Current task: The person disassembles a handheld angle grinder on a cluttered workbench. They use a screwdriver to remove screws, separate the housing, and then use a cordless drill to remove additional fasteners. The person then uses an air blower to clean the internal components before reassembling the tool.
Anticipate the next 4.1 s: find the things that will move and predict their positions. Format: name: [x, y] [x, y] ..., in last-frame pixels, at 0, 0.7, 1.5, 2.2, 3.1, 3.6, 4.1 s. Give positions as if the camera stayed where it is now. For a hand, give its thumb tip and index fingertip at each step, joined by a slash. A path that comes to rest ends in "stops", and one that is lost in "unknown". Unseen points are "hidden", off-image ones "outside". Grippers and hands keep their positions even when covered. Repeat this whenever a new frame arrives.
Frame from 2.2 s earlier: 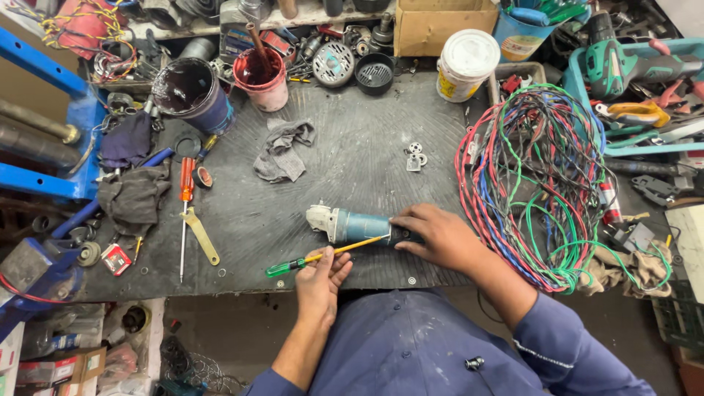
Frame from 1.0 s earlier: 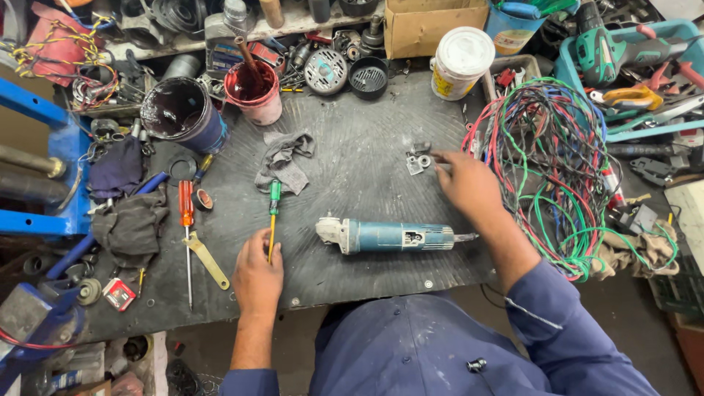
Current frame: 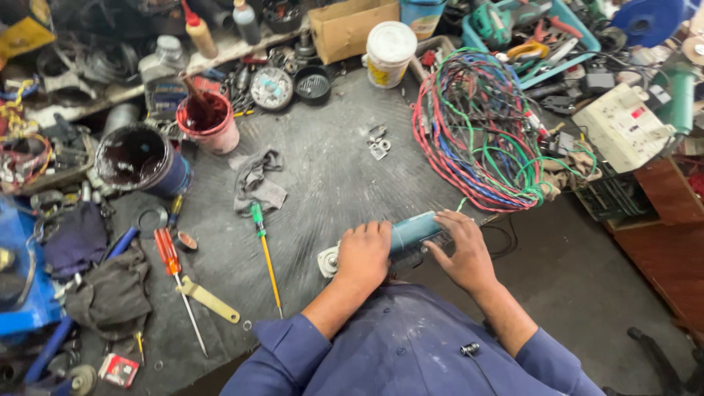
teal angle grinder: [380, 244] [396, 211] [482, 200] [466, 219] [418, 258] [408, 260] [422, 237]
teal grinder rear housing cover: [424, 227] [427, 203] [503, 197] [482, 220] [424, 261] [413, 263] [429, 238]
left hand: [387, 255]/[387, 220] [401, 218]/[396, 184] [525, 196]/[493, 155] [503, 221]/[503, 166] [444, 276]/[451, 229] [436, 273]/[440, 229] [448, 256]/[437, 208]
right hand: [429, 245]/[438, 218] [452, 220]/[478, 169] [544, 187]/[516, 175] [496, 168]/[497, 157] [461, 216]/[432, 200] [462, 220]/[418, 216] [487, 201]/[438, 192]

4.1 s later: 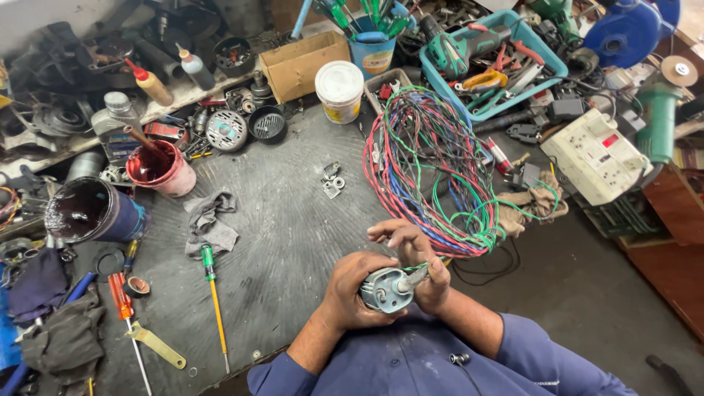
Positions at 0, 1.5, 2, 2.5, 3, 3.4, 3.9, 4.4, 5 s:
teal angle grinder: [383, 287] [298, 262] [273, 277] [271, 299] [275, 301] [291, 307] [303, 320] stops
green cordless drill: [452, 52] [482, 37] [592, 136] [463, 305] [463, 292] [451, 278] [463, 300] [460, 300] [472, 303]
teal grinder rear housing cover: [386, 290] [343, 253] [329, 265] [331, 295] [325, 298] [331, 303] [354, 319] [346, 316] [348, 312]
left hand: [404, 310]/[391, 263] [390, 258]/[361, 222] [351, 276]/[336, 248] [351, 310]/[340, 276] [325, 316]/[326, 278] [338, 324]/[335, 287] [356, 332]/[358, 300] [354, 328]/[352, 296] [356, 323]/[352, 295]
right hand: [435, 260]/[394, 245] [509, 57]/[478, 6] [592, 164]/[580, 153] [454, 314]/[437, 305] [457, 303]/[438, 297] [451, 295]/[428, 285] [464, 325]/[434, 286] [463, 332]/[433, 286] [478, 336]/[443, 287]

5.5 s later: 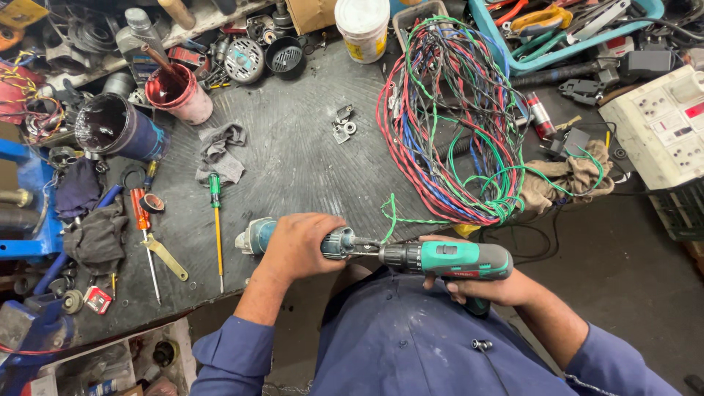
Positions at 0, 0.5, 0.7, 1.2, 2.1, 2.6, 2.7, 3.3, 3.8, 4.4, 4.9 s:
teal angle grinder: [288, 239] [287, 235] [287, 234] [285, 222] [286, 213] [270, 227] [258, 226] [244, 231] [244, 214] [256, 229] [253, 243]
green cordless drill: [458, 262] [461, 258] [462, 257] [532, 217] outside outside stops
teal grinder rear housing cover: [336, 243] [338, 238] [338, 237] [341, 213] [322, 203] [307, 219] [331, 211] [323, 202] [311, 205] stops
left hand: [342, 254]/[342, 223] [346, 248]/[343, 221] [346, 246]/[343, 219] [353, 227]/[349, 194] [313, 223]/[302, 177] [294, 237]/[289, 210] [283, 241]/[275, 211] [273, 240]/[259, 217] [263, 217]/[279, 184] [265, 245]/[267, 210] [270, 259]/[267, 230]
right hand: [449, 288]/[424, 240] [446, 284]/[425, 237] [447, 283]/[427, 236] [520, 247]/[500, 190] outside [332, 235]/[312, 200] [352, 229]/[328, 196] [335, 238]/[323, 198] [301, 249]/[297, 218] [312, 260]/[315, 233] [323, 267]/[329, 234]

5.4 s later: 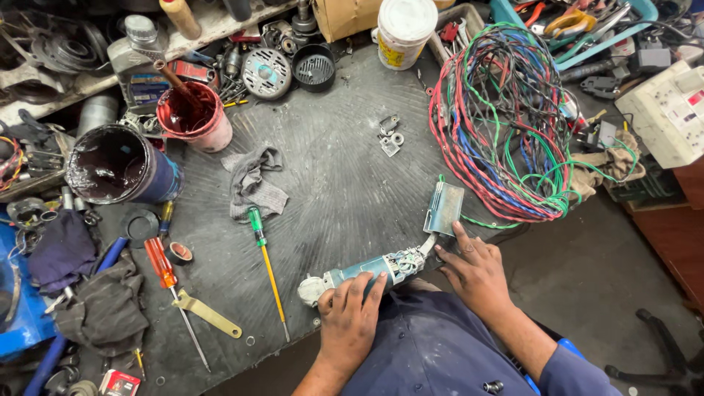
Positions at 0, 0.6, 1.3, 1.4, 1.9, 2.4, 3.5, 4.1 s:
teal angle grinder: [361, 275] [357, 270] [357, 256] [363, 256] [358, 254] [367, 269] [391, 268] [410, 264]
left hand: [374, 299]/[380, 274] [372, 289]/[377, 264] [373, 277]/[369, 236] [375, 282]/[368, 240] [376, 275]/[370, 221] [375, 285]/[396, 253] [400, 274]/[415, 252] [419, 298]/[437, 253]
right hand: [440, 270]/[436, 247] [444, 266]/[434, 246] [434, 270]/[432, 244] [431, 274]/[436, 244] [430, 272]/[437, 248] [439, 288]/[447, 260] [464, 261]/[456, 257] [491, 276]/[485, 259]

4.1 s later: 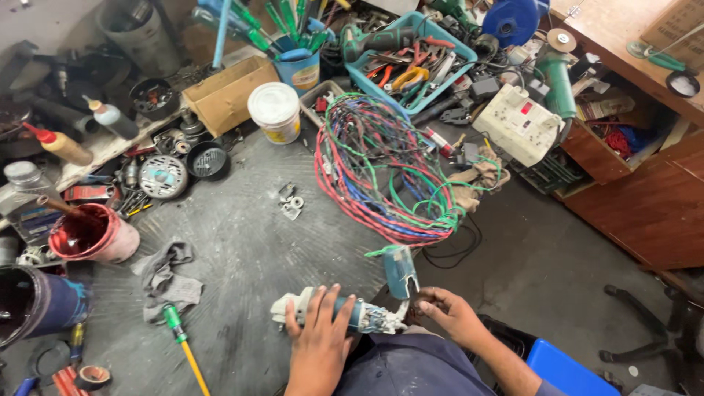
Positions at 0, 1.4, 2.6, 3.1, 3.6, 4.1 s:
teal angle grinder: [336, 311] [368, 315] [357, 310] [366, 315] [354, 325] [343, 333]
teal grinder rear housing cover: [399, 272] [404, 244] [382, 258] stops
left hand: [351, 343]/[352, 294] [443, 315]/[444, 298] [409, 308]/[395, 299] [415, 323]/[397, 311] [383, 340]/[382, 324] outside/[341, 394]
right hand: [414, 300]/[408, 285] [418, 235]/[386, 241] [460, 364]/[446, 356] [460, 359]/[447, 351] [429, 346]/[418, 334] [397, 376]/[392, 366]

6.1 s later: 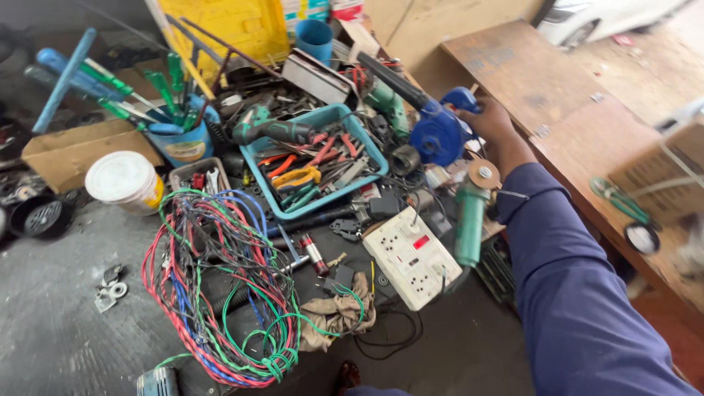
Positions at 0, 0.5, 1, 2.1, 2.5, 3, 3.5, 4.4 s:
blue air blower: [440, 130] [524, 84] hidden outside outside outside outside outside
right hand: [439, 100]/[458, 89] [550, 58]/[560, 52] [503, 270]/[509, 262] outside outside outside outside outside

